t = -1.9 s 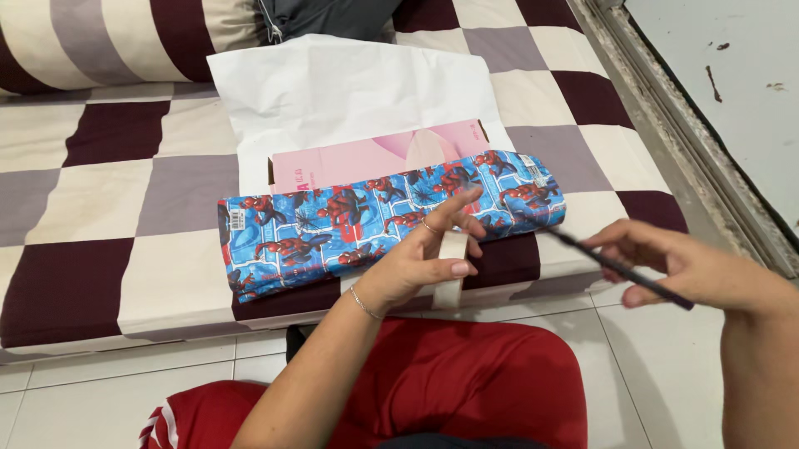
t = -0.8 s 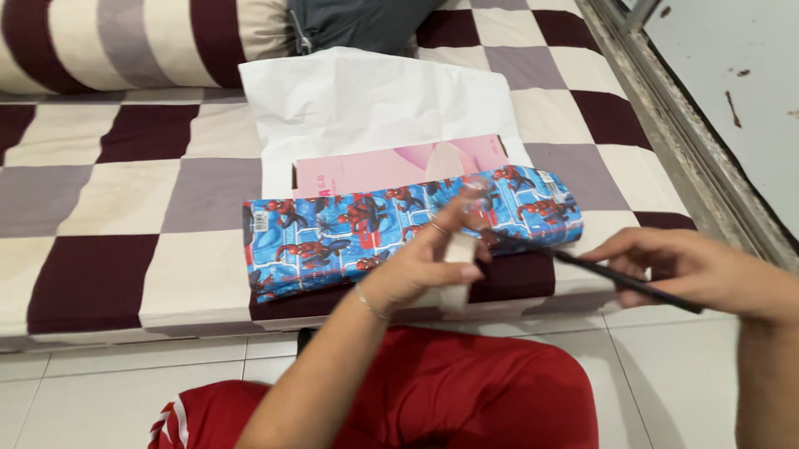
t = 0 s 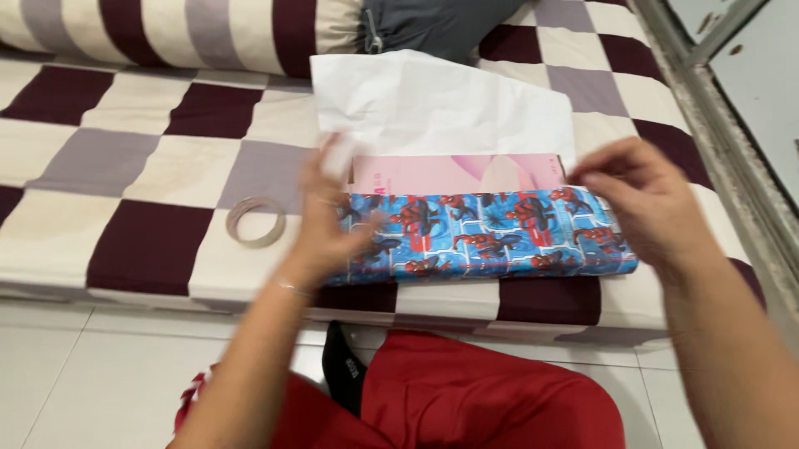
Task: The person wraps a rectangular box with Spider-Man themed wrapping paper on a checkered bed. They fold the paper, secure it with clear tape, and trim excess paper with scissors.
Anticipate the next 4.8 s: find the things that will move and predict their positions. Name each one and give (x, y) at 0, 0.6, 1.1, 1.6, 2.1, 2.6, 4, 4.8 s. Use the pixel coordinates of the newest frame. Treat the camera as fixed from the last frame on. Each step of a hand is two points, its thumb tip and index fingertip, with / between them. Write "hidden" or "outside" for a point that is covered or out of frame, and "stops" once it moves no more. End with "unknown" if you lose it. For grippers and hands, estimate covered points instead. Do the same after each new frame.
Spider-Man wrapping paper: (464, 212) (464, 212) (459, 211) (456, 208) (457, 213) (461, 212) (456, 177) (463, 219)
piece of clear tape: (350, 161) (468, 199) (428, 193) (409, 200) (408, 204) (420, 200) hidden hidden
left hand: (381, 216)/(355, 194) (455, 230)/(451, 177) (435, 233)/(422, 201) (409, 218)/(378, 183) (409, 219)/(388, 185) (412, 221)/(390, 195) (462, 216)/(446, 182) (450, 276)/(440, 257)
right hand: (588, 179)/(589, 162) (480, 192)/(473, 194) (426, 184)/(428, 188) (410, 196)/(416, 195) (405, 197)/(413, 195) (419, 195)/(432, 177) (477, 171)/(467, 158) (549, 248)/(553, 235)

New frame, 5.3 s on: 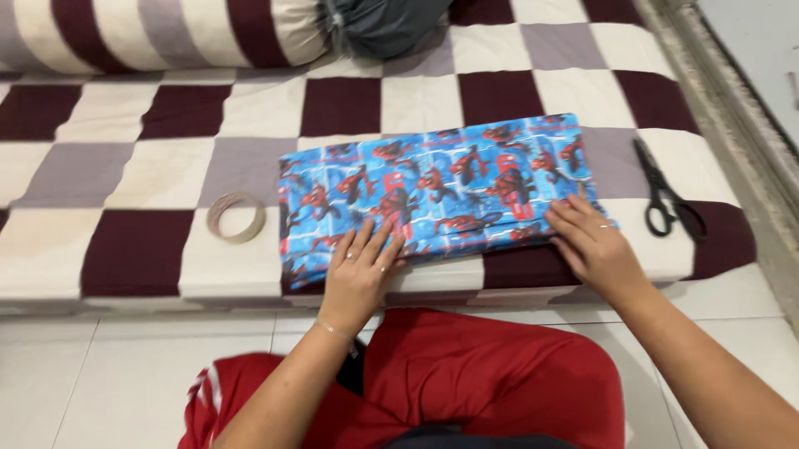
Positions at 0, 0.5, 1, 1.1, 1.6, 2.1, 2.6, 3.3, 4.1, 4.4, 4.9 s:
left hand: (404, 260)/(400, 233) (385, 261)/(361, 235) (499, 228)/(465, 158) (501, 231)/(474, 167) (481, 246)/(475, 220) (467, 202)/(449, 167) (405, 243)/(397, 205) (399, 250)/(382, 227) (463, 184)/(456, 139) (434, 197)/(412, 165) (361, 232)/(344, 202)
right hand: (556, 240)/(551, 214) (518, 249)/(512, 215) (512, 244)/(509, 231) (513, 242)/(516, 231) (435, 174)/(439, 136) (468, 202)/(475, 171) (607, 210)/(607, 187) (500, 256)/(516, 214) (434, 162)/(432, 133) (458, 195)/(468, 158) (496, 214)/(520, 173)

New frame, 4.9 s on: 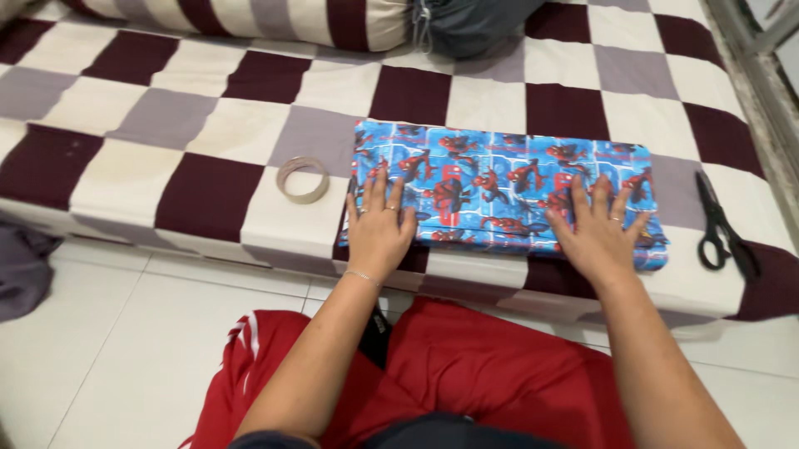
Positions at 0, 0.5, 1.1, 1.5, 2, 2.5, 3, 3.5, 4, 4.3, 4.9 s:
roll of clear tape: (302, 180) (302, 180) (276, 168) (455, 208) (503, 235) (506, 239) (530, 301) (522, 289) (515, 262) (524, 276) (530, 295)
left hand: (411, 212)/(398, 181) (394, 202)/(386, 172) (299, 186)/(292, 176) (450, 248)/(451, 240) (508, 278)/(505, 265) (512, 284)/(514, 268) (466, 320)/(489, 326) (494, 310)/(509, 308) (518, 308)/(510, 293) (527, 323)/(536, 270) (549, 321)/(553, 259)
right hand: (546, 214)/(576, 178) (547, 200)/(575, 161) (543, 171)/(571, 122) (487, 247)/(511, 176) (523, 269)/(545, 221) (526, 279)/(542, 259) (565, 305)/(551, 263) (540, 311)/(535, 255) (547, 286)/(554, 269) (551, 283)/(558, 277) (591, 265)/(601, 263)

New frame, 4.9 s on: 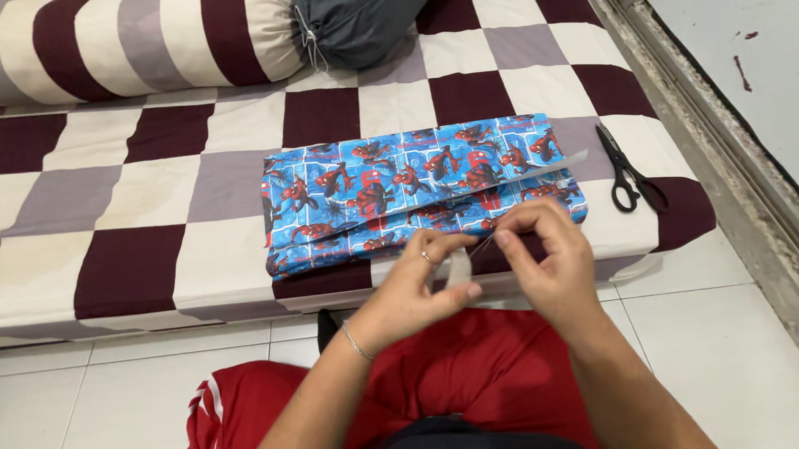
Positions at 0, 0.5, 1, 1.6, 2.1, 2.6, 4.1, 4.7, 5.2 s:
black scissors: (623, 167) (623, 167) (625, 172) (659, 246) (617, 265) (653, 229) (614, 164) stops
roll of clear tape: (452, 274) (488, 270) (494, 265) (479, 250) (499, 253) (414, 206) (210, 228) stops
piece of clear tape: hidden hidden hidden hidden hidden (406, 153) (564, 172) (535, 171) (505, 199)
left hand: (477, 294)/(472, 236) (501, 290)/(500, 216) (498, 272)/(510, 203) (481, 259)/(498, 186) (506, 274)/(523, 191) (424, 236)/(429, 182) (500, 209)/(498, 144) (468, 220)/(476, 205) (486, 237)/(493, 221)
right hand: (500, 232)/(507, 229) (583, 171)/(602, 150) (623, 210)/(642, 187) (681, 293)/(650, 247) (643, 319)/(614, 263) (662, 253)/(641, 221) (573, 172)/(567, 174) (549, 151)/(543, 154) (515, 188)/(511, 191)

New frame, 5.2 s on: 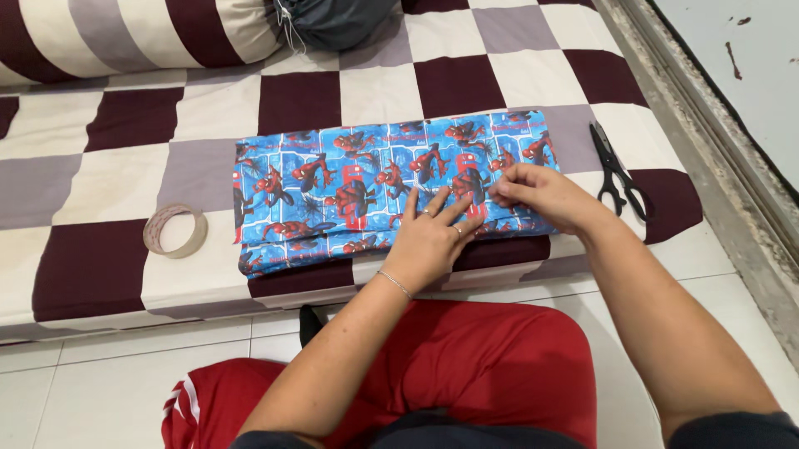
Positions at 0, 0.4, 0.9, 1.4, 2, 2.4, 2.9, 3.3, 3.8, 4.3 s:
roll of clear tape: (175, 231) (175, 231) (175, 231) (175, 231) (175, 231) (175, 231) (175, 231) (178, 234) (181, 211) (374, 246)
piece of clear tape: (491, 197) (490, 214) (483, 216) (477, 220) (480, 221) hidden hidden hidden hidden hidden
left hand: (471, 237)/(478, 220) (472, 233)/(474, 220) (470, 234)/(467, 224) (469, 236)/(467, 227) (468, 235)/(476, 217) (467, 236)/(475, 222) (449, 240)/(452, 226) (213, 247)/(181, 216) (204, 231)/(195, 221) (379, 286)/(376, 274)
right hand: (501, 185)/(497, 188) (494, 212)/(498, 211) (490, 214)/(498, 213) (480, 220)/(493, 217) (489, 220)/(507, 190) (505, 225)/(481, 212) (495, 253)/(490, 213) (478, 240)/(492, 190) (440, 239)/(449, 182) (398, 267)/(396, 191)

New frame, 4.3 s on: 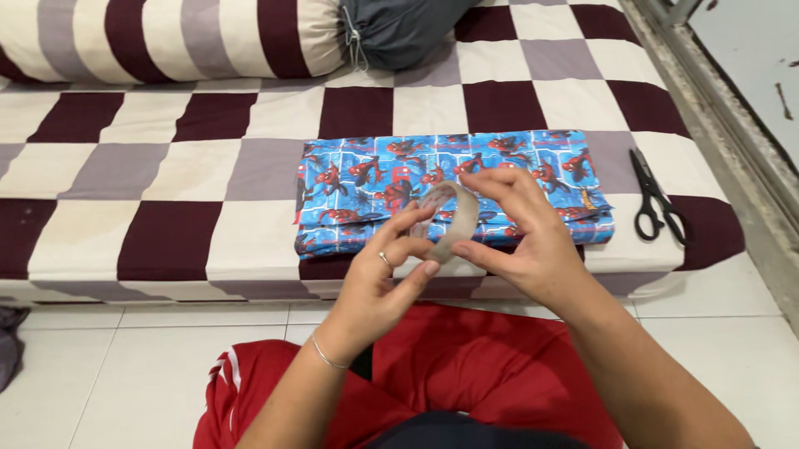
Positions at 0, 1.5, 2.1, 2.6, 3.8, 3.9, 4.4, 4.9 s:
black scissors: (652, 196) (652, 196) (656, 201) (651, 286) (600, 261) (595, 259) (668, 181) (612, 168)
roll of clear tape: (446, 221) (502, 291) (468, 261) (482, 266) (492, 267) (491, 266) (246, 200) (254, 217)
piece of clear tape: hidden hidden hidden hidden hidden (521, 193) (230, 146) (329, 170)
left hand: (435, 267)/(434, 256) (512, 305)/(527, 234) (471, 264)/(491, 196) (486, 272)/(509, 193) (496, 273)/(518, 193) (496, 270)/(520, 190) (276, 204)/(232, 143) (409, 225)/(401, 168)
right hand: (455, 251)/(462, 182) (551, 226)/(559, 194) (656, 242)/(676, 215) (659, 336)/(622, 273) (620, 313)/(589, 266) (617, 308)/(588, 267) (668, 210)/(689, 192) (562, 166)/(544, 155)

